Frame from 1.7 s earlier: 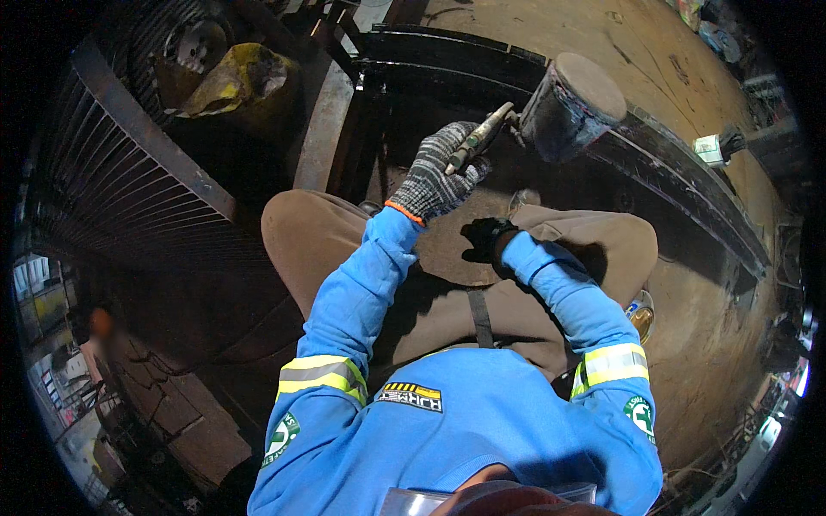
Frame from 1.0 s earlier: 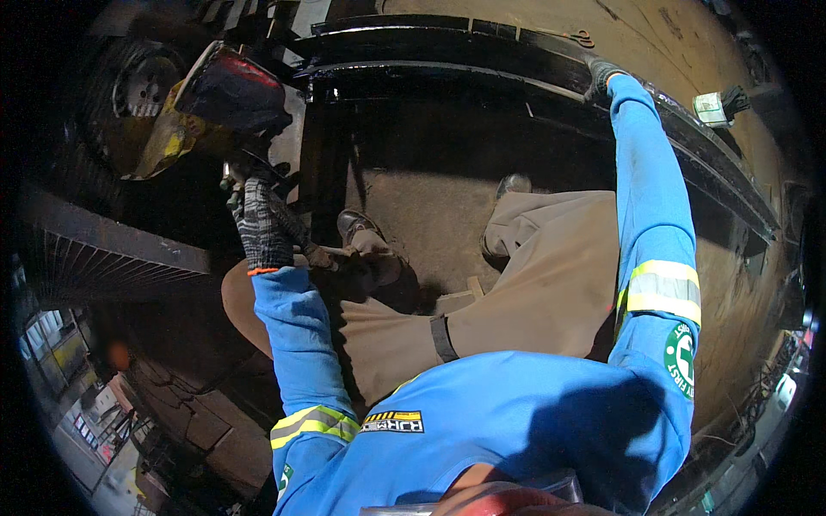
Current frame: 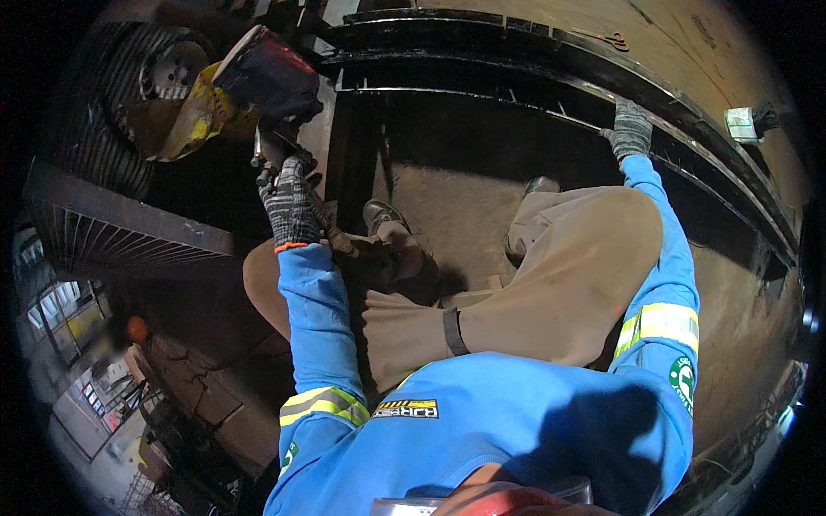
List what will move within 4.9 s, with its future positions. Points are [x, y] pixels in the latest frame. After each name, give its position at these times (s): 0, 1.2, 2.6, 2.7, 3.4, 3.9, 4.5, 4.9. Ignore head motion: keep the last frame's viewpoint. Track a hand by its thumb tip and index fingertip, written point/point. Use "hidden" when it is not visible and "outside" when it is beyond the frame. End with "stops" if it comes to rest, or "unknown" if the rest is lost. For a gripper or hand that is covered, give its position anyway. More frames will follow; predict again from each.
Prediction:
paint spray gun with cup: [274, 114] [364, 89] [304, 102] [310, 102] [532, 148] [374, 91] [580, 165] [455, 93]
long black steel angle bar: [549, 108] [577, 129] stops
left hand: [305, 168]/[299, 156] [371, 140]/[351, 111] [315, 140]/[314, 143] [327, 139]/[324, 139] [490, 189]/[474, 174] [382, 137]/[372, 141] [530, 194]/[516, 180] [449, 146]/[430, 146]
right hand: [605, 132]/[618, 95] [441, 288]/[442, 268] [439, 276]/[436, 263] [440, 276]/[437, 262] [459, 278]/[454, 257] [453, 280]/[452, 259] [472, 273]/[468, 255] [466, 277]/[465, 253]

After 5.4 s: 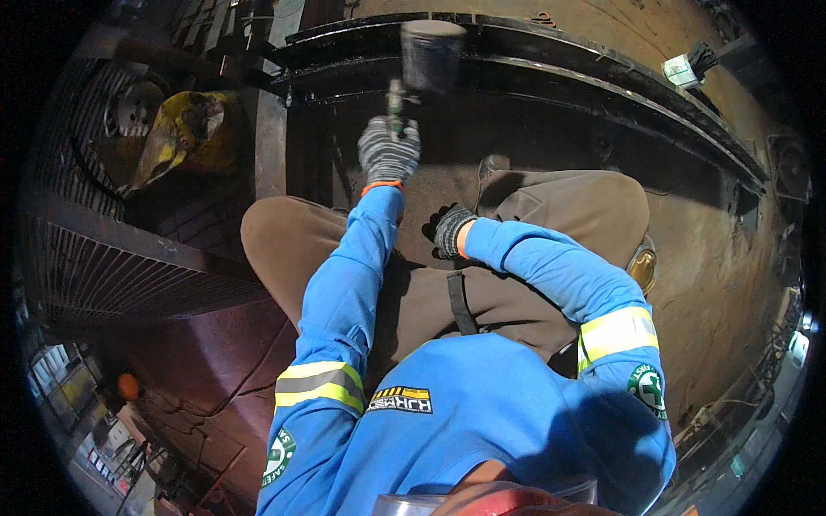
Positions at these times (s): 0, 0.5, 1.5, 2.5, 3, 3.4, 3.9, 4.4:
paint spray gun with cup: [418, 77] [402, 78] [349, 79] [312, 88] [254, 123] [327, 103] [245, 135] [253, 124]
left hand: [407, 126]/[391, 130] [396, 127]/[379, 131] [356, 122]/[348, 121] [331, 126]/[320, 132] [269, 147]/[268, 148] [326, 145]/[319, 141] [266, 162]/[263, 160] [267, 174]/[274, 167]
right hand: [436, 254]/[432, 234] [435, 250]/[430, 233] [427, 253]/[422, 236] [431, 251]/[427, 233] [417, 254]/[414, 239] [417, 257]/[414, 240] [426, 225]/[421, 202] [537, 76]/[529, 31]

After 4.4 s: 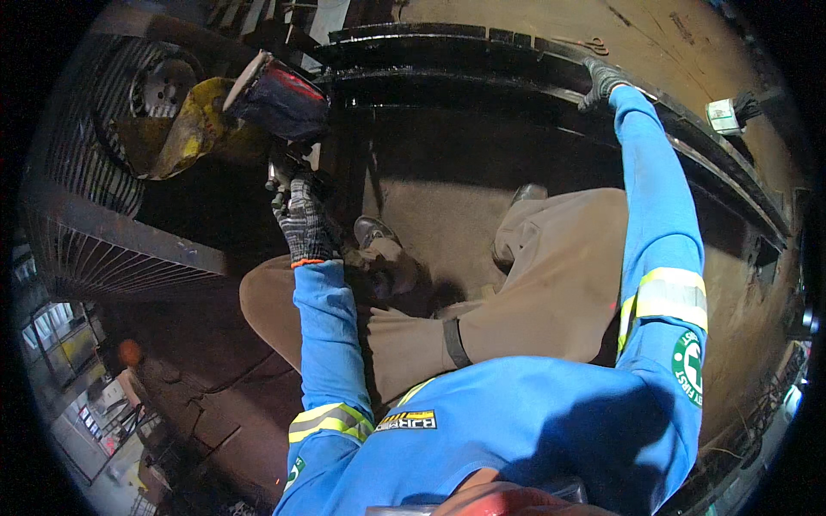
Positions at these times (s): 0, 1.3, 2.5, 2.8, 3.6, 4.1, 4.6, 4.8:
paint spray gun with cup: [284, 126] [282, 124] [457, 109] [306, 105] [489, 114] [512, 125] [396, 85] [487, 106]
long black steel angle bar: [558, 90] [541, 117] [552, 119] stops
left hand: [295, 182]/[303, 175] [300, 164]/[301, 165] [428, 157]/[415, 151] [320, 147]/[314, 135] [454, 154]/[442, 148] [475, 163]/[457, 158] [394, 130]/[388, 127] [460, 150]/[442, 146]
right hand: [586, 108]/[583, 58] [579, 135]/[585, 91] [454, 282]/[453, 264] [448, 279]/[445, 262] [455, 286]/[452, 266] [460, 284]/[457, 264] stops

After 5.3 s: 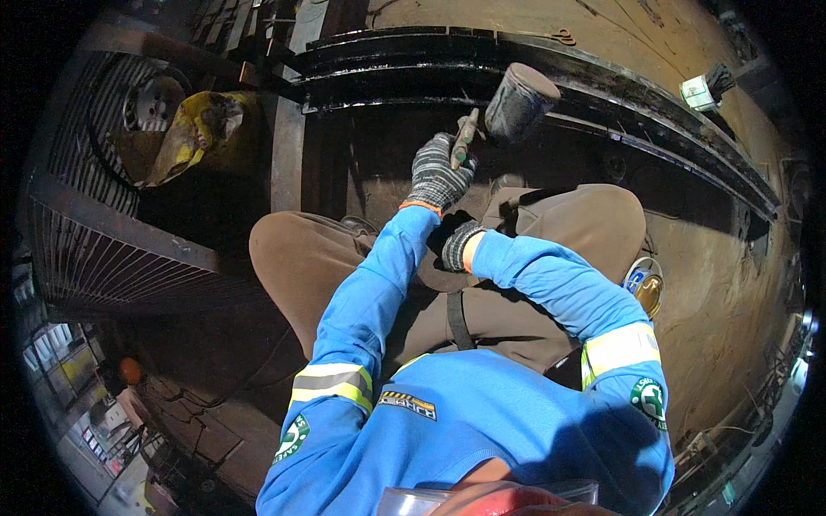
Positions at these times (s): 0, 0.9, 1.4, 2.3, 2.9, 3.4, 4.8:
paint spray gun with cup: [501, 116] [463, 102] [280, 104] [523, 111] [447, 79] [506, 100] [451, 73]
left hand: [468, 160]/[455, 145] [438, 154]/[417, 147] [302, 140]/[295, 145] [489, 154]/[471, 129] [433, 131]/[408, 116] [465, 144]/[447, 122] [420, 126]/[404, 106]

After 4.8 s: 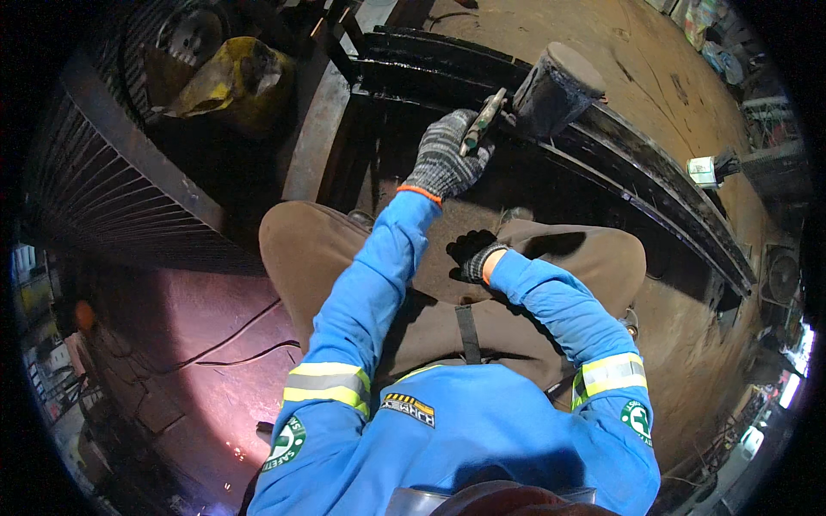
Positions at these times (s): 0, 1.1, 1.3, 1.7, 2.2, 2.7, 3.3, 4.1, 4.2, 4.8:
paint spray gun with cup: [529, 106] [358, 42] [359, 44] [473, 69] [552, 113] [362, 46] [522, 88] [602, 183] [612, 200] [585, 170]
left hand: [486, 144]/[475, 120] [358, 83]/[346, 81] [359, 85]/[344, 82] [453, 104]/[438, 100] [510, 144]/[500, 125] [371, 90]/[357, 69] [485, 136]/[483, 118] [567, 218]/[567, 203] [571, 229]/[569, 213] [557, 208]/[544, 200]
right hand: [452, 274]/[454, 252] [449, 271]/[449, 252] [451, 271]/[451, 253] [456, 270]/[456, 253] [455, 268]/[452, 249] [450, 269]/[450, 252] [459, 199]/[459, 167] [551, 243]/[544, 225] [536, 250]/[527, 233] [511, 287]/[525, 261]

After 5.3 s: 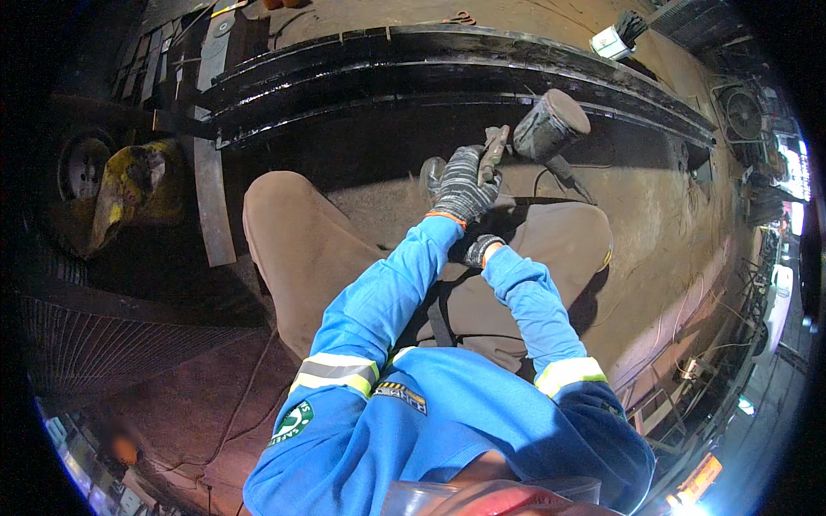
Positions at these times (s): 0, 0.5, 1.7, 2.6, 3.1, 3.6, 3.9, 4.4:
paint spray gun with cup: [529, 137] [439, 99] [507, 128] [514, 133] [540, 150] [517, 125] [513, 122] [559, 157]
left hand: [489, 172]/[479, 152] [436, 150]/[409, 142] [468, 166]/[460, 145] [479, 164]/[476, 155] [501, 176]/[496, 154] [490, 168]/[471, 146] [486, 163]/[468, 145] [515, 185]/[503, 163]
right hand: [432, 249]/[426, 228] [429, 252]/[434, 221] [420, 239]/[420, 220] [427, 244]/[433, 221] [440, 247]/[441, 233] [450, 244]/[451, 230] stops

